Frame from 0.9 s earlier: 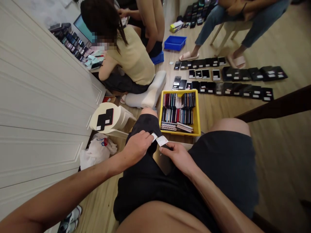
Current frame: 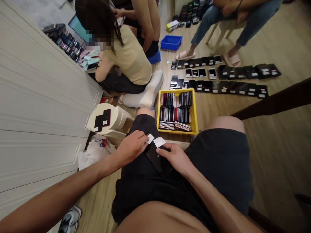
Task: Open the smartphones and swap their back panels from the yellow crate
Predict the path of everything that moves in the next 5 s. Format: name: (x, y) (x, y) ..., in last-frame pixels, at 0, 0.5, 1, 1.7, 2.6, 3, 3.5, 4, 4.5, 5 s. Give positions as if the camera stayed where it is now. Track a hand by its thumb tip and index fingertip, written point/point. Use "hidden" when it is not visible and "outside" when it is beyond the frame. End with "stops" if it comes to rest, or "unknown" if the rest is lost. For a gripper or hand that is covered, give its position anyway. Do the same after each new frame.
black smartphone: (158, 159) (159, 161) (157, 159) (157, 157) (159, 156) (159, 154) (158, 151) (165, 144) (169, 142) (168, 140)
small white sticker: (150, 138) (151, 137) (149, 138) (149, 136) (151, 135) (151, 134) (149, 131) (146, 113) (163, 134) (164, 141)
white rectangular label: (159, 142) (159, 142) (159, 142) (158, 140) (160, 140) (161, 139) (161, 137) (173, 135) (178, 132) (177, 131)
left hand: (146, 142)/(146, 143) (148, 145)/(148, 145) (144, 140)/(146, 142) (145, 136)/(145, 141) (149, 136)/(149, 139) (148, 133)/(149, 135) (148, 129)/(146, 131) (142, 111)/(141, 113) (159, 134)/(160, 134) (162, 143)/(165, 140)
right hand: (157, 149)/(157, 153) (156, 150)/(156, 153) (156, 149)/(157, 153) (156, 148)/(155, 151) (157, 147)/(157, 150) (159, 146)/(157, 148) (159, 144)/(156, 145) (169, 142)/(166, 144) (173, 138)/(170, 141) (174, 136)/(170, 140)

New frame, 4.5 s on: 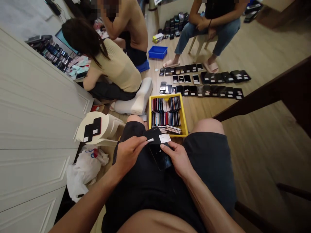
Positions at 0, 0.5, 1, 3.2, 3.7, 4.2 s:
black smartphone: (157, 148) (156, 146) (155, 144) (158, 141) hidden hidden
small white sticker: (150, 140) (152, 147) (152, 144) hidden hidden hidden
left hand: (146, 142)/(148, 141) (151, 150)/(153, 146) (147, 148)/(150, 145) (170, 154)/(173, 155) (169, 157)/(172, 153) (174, 153)/(179, 151)

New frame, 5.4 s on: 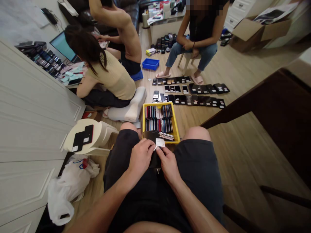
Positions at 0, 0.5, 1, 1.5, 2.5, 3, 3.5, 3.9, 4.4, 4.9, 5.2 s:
black smartphone: (153, 149) (152, 148) (153, 148) (153, 149) (160, 146) (166, 144) (165, 145) (164, 145) (163, 146) (148, 152) (147, 152)
white rectangular label: (160, 142) (160, 143) (160, 142) (159, 142) (168, 140) (174, 140) (174, 140) (174, 140) (173, 140) (157, 145) (154, 148)
left hand: (154, 145)/(156, 149) (153, 147)/(155, 151) (153, 147)/(155, 151) (154, 152)/(155, 153) (163, 149)/(157, 150) unknown
right hand: (156, 146)/(153, 145) (155, 147)/(152, 146) (154, 147)/(152, 146) (153, 148)/(152, 146) (159, 147)/(157, 144) (165, 147)/(166, 140) unknown

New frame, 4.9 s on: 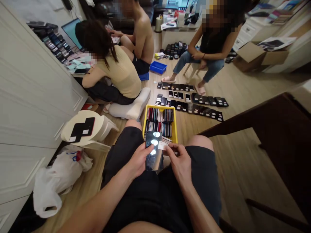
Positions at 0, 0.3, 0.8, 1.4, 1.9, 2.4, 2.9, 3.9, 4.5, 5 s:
black smartphone: (154, 151) (153, 152) (155, 155) (156, 155) (156, 156) (156, 156) (156, 157) (156, 158) (156, 157) (160, 161)
white rectangular label: (163, 146) (160, 148) (158, 142) (158, 143) (157, 144) (157, 144) (157, 144) (157, 145) (158, 144) (161, 148)
left hand: (156, 144)/(157, 143) (156, 145)/(157, 144) (150, 140)/(159, 140) (152, 141)/(160, 141) (154, 142)/(159, 140) (156, 141)/(159, 141) (158, 144)/(159, 141) (159, 145)/(160, 143) (156, 139)/(159, 144) (165, 149)/(165, 148)
right hand: (167, 146)/(168, 147) (164, 148)/(164, 150) (161, 141)/(162, 145) (161, 142)/(161, 146) (162, 143)/(162, 146) (162, 143)/(161, 147) (162, 144)/(162, 147) (161, 143)/(164, 140) (158, 145)/(158, 142) (165, 141)/(163, 148)

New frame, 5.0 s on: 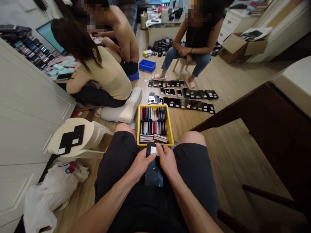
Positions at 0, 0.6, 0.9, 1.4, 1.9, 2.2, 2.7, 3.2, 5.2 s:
black smartphone: (154, 165) (151, 164) (151, 164) (152, 165) (148, 159) (146, 157) (146, 155) (148, 153) hidden
white rectangular label: (154, 151) (149, 148) (149, 148) (150, 150) (146, 145) (144, 143) (144, 141) (143, 140) hidden
left hand: (158, 152)/(158, 150) (146, 141)/(150, 144) (148, 141)/(151, 142) (150, 143)/(152, 145) (148, 142)/(149, 140) (140, 137)/(145, 138) (137, 136)/(144, 139) (141, 139)/(144, 136) unknown
right hand: (157, 143)/(156, 150) (153, 145)/(149, 148) (152, 146)/(149, 150) (153, 145)/(151, 152) (152, 145)/(149, 151) (151, 147)/(149, 152) (151, 147)/(150, 153) (156, 142)/(154, 139) (159, 117)/(161, 115)

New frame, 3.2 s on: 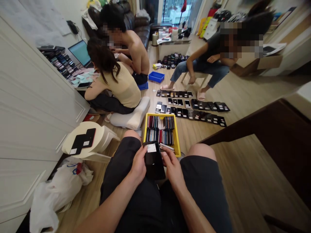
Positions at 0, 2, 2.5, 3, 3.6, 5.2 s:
dark glossy smartphone: hidden hidden hidden (166, 119) (163, 130) (157, 133)
right hand: (164, 151)/(161, 148) (166, 125)/(168, 124) (164, 125)/(166, 125) (168, 121)/(168, 123) (166, 127)/(167, 128) (160, 139)/(158, 136)

